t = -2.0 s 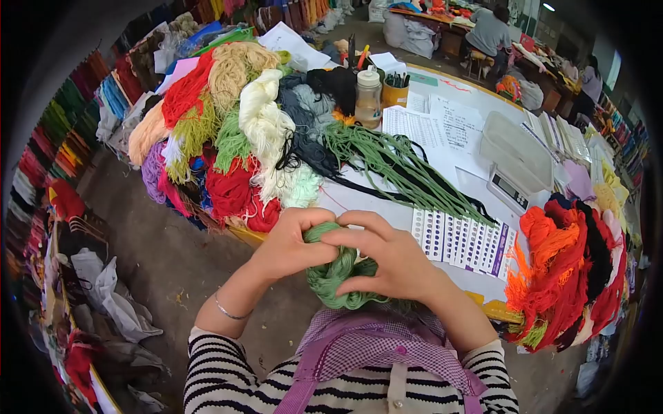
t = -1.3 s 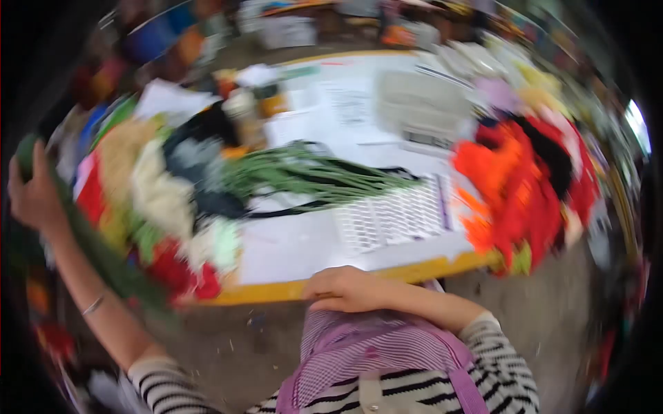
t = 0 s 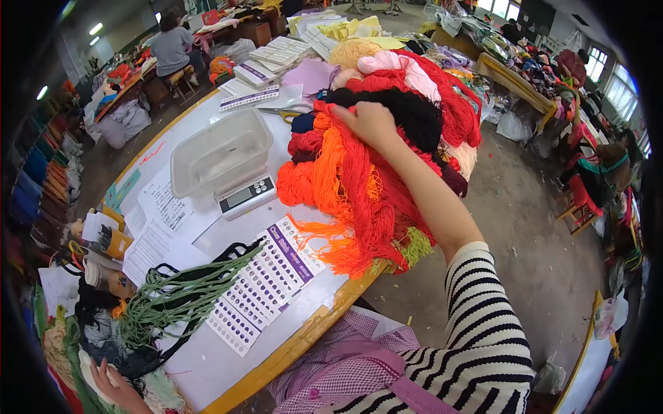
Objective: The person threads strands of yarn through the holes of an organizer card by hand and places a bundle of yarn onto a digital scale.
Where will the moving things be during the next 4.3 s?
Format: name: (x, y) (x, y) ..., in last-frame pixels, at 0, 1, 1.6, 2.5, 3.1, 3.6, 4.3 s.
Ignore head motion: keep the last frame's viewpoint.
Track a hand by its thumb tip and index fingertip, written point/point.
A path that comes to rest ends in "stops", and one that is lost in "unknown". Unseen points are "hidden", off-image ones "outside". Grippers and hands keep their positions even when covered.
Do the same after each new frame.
bright red yarn bundle: (359, 176) (332, 293) (329, 291) (282, 248) (322, 297) (312, 280) (231, 386)
thick red yarn skein: (388, 83) (413, 82) (401, 46) (355, 256) (346, 260) (383, 179) (379, 198)
black yarn skein: (406, 112) (406, 112) (403, 78) (408, 150) stops
left hand: (105, 368)/(101, 362) (316, 287)/(334, 290) (331, 312)/(327, 327) (321, 233)/(344, 192) (292, 223)/(320, 197) (316, 248)/(312, 216) (252, 380)/(265, 368)
right hand: (337, 116)/(358, 119) (371, 88)/(366, 85) (412, 11)/outside (396, 204)/(369, 190) (377, 227)/(352, 221) (403, 150)/(405, 125) (270, 366)/(250, 358)

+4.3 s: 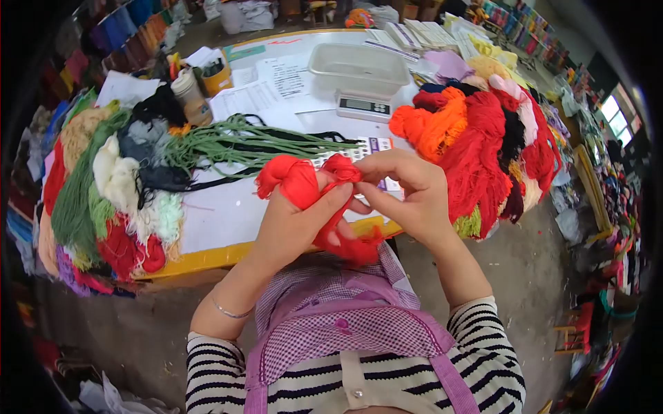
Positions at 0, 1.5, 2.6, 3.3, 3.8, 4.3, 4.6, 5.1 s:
bright red yarn bundle: (316, 186) (224, 206) (258, 211) (264, 212) (258, 205) (230, 208) (253, 206) (234, 210)
left hand: (345, 187)/(355, 191) (235, 234)/(242, 201) (221, 207)/(220, 191) (242, 206)/(242, 195) (243, 200)/(259, 207) (174, 215)/(186, 224) (197, 203)/(188, 190) (224, 213)/(253, 188)
right hand: (365, 190)/(360, 167) (229, 221)/(213, 186) (272, 183)/(258, 164) (273, 198)/(260, 181) (269, 171)/(265, 169) (284, 157)/(282, 174) (263, 156)/(253, 167) (198, 186)/(201, 188)

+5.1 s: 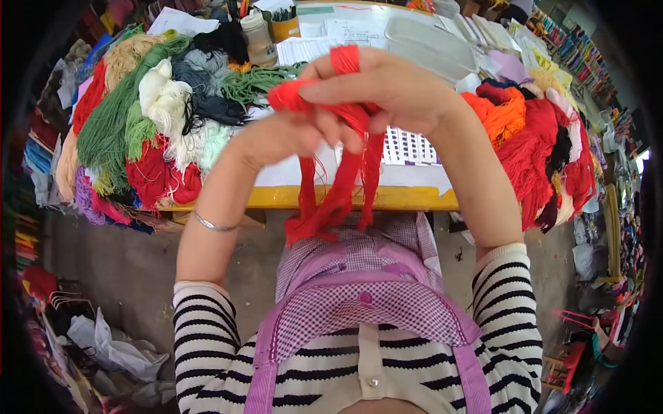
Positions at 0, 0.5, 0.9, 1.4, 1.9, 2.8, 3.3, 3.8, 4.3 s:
bright red yarn bundle: (337, 129) (195, 102) (129, 172) (261, 173) (321, 131) (332, 135) (191, 206) (209, 161) (273, 145)
red yarn strand: hidden hidden hidden hidden hidden (354, 110) (417, 169) (412, 150) (404, 126)
left hand: (325, 130)/(353, 116) (70, 56)/(94, 23) unknown
right hand: (312, 89)/(303, 98) (277, 127)/(270, 139) (230, 193)/(223, 191) (294, 169)/(284, 177) (347, 116)/(342, 121) (365, 112)/(355, 116) (537, 113)/(536, 115) (523, 78)/(520, 77) (344, 127)/(345, 126)

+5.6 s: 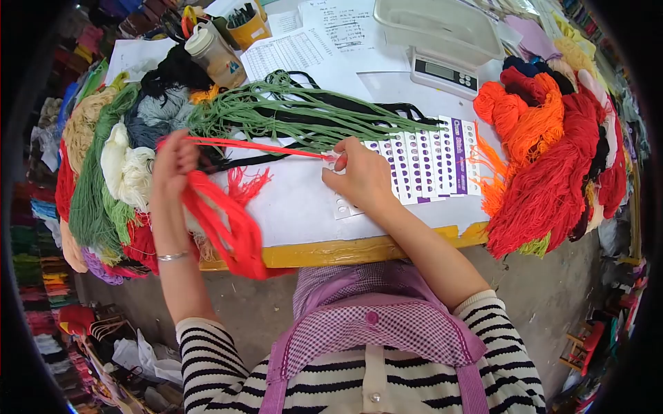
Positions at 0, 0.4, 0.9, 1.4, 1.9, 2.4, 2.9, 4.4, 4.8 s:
bright red yarn bundle: (212, 207) (207, 205) (249, 215) (250, 212) (244, 210) (241, 211) (240, 210) (305, 201) (296, 185)
white and purple organizer card: (342, 191) (341, 184) (333, 217) (333, 217) (333, 217) (333, 217) (333, 217) (340, 191) (339, 191)
red yarn strand: (259, 147) (260, 146) (240, 144) stops
red yarn strand: hidden hidden hidden hidden hidden hidden (301, 171) (426, 173) (424, 172)
left hand: (185, 128)/(175, 148) (175, 125)/(197, 109) (273, 184)/(306, 161) (274, 188)/(307, 172) (277, 186)/(293, 170) (282, 187)/(297, 173) (289, 193)/(300, 180) (324, 155)/(332, 161) (331, 155)/(335, 159)
right hand: (331, 173)/(342, 153) (318, 176)/(328, 157) (330, 181)/(314, 184) (315, 197)/(305, 190) (320, 188)/(310, 187) (310, 188)/(304, 188) (315, 180)/(307, 184) (352, 159)/(350, 157) (344, 165)/(353, 151)

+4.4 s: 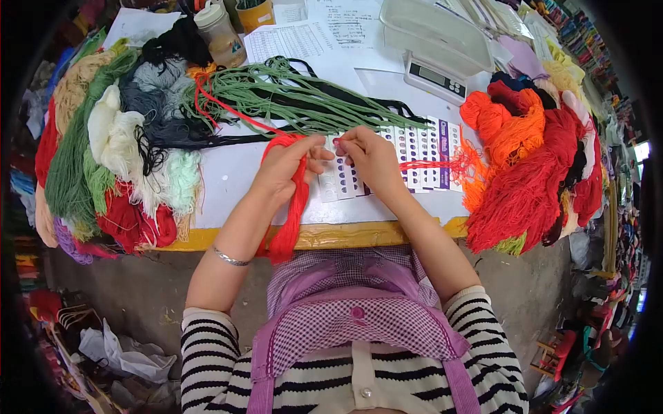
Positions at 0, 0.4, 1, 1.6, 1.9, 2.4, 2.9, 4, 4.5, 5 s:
bright red yarn bundle: (295, 181) (288, 165) (282, 167) (178, 182) (211, 143) (294, 193) (285, 195) (138, 245) (155, 239) (300, 173)
white and purple organizer card: (329, 176) (328, 176) (327, 170) (327, 174) (328, 171) (333, 196) (333, 196) (333, 196) (333, 196) (332, 177)
red yarn strand: (414, 165) (412, 165) (406, 167) (253, 120) (252, 97) (258, 99) stops
red yarn strand: hidden hidden hidden hidden hidden hidden (314, 171) (400, 218) (410, 203) (430, 171)
left hand: (320, 137)/(325, 145) (326, 138)/(328, 144) (305, 126)/(313, 127) (169, 99)/(171, 105) (182, 86)/(213, 84) (293, 146)/(331, 134) (292, 154)/(325, 151) (95, 210)/(109, 204) (103, 198)/(123, 189) (339, 134)/(341, 145)
right hand: (345, 145)/(343, 144) (336, 150)/(345, 139) (334, 154)/(344, 138) (336, 157)/(348, 130) (335, 154)/(345, 121) (327, 164)/(317, 172) (322, 178)/(311, 171) (610, 126)/(605, 118) (598, 129)/(600, 116) (356, 140)/(357, 137)

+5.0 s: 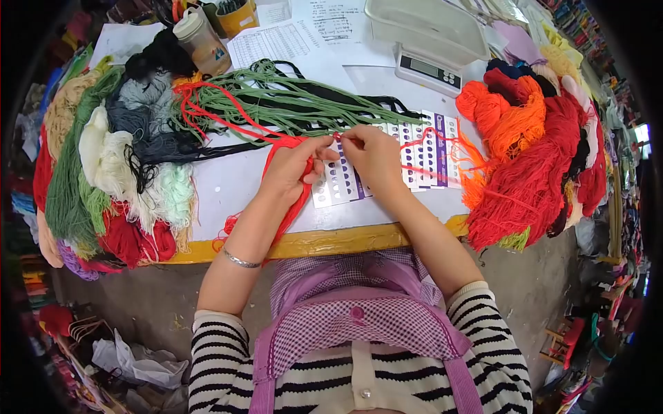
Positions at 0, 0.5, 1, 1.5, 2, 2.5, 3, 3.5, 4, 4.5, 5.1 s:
bright red yarn bundle: (290, 181) (268, 168) (286, 183) (224, 197) (221, 172) (256, 206) (256, 202) (173, 248) (166, 224) (298, 177) (293, 151)
white and purple organizer card: (323, 183) (323, 179) (323, 174) (326, 173) (319, 198) (319, 198) (319, 198) (319, 198) (319, 198) (337, 182) (341, 175)
red yarn strand: (425, 173) (424, 176) (418, 174) (289, 134) (233, 118) stops
red yarn strand: hidden hidden hidden hidden hidden hidden (295, 160) (376, 179) (458, 180) (435, 160) (433, 158)
left hand: (327, 138)/(331, 148) (327, 137)/(332, 142) (308, 130)/(315, 128) (229, 115)/(228, 129) (160, 110)/(231, 95) (250, 151)/(287, 138) (272, 166)/(306, 149) (102, 229)/(105, 231) (155, 168)/(178, 167) (343, 137)/(348, 146) (348, 138)/(350, 142)
right hand: (347, 142)/(349, 138) (342, 151)/(348, 138) (340, 153)/(347, 137) (337, 154)/(348, 133) (318, 154)/(322, 143) (316, 172)/(304, 175) (309, 176)/(302, 171) (496, 126)/(493, 132) (528, 98)/(524, 91) (363, 139)/(365, 134) (356, 145)/(364, 134)

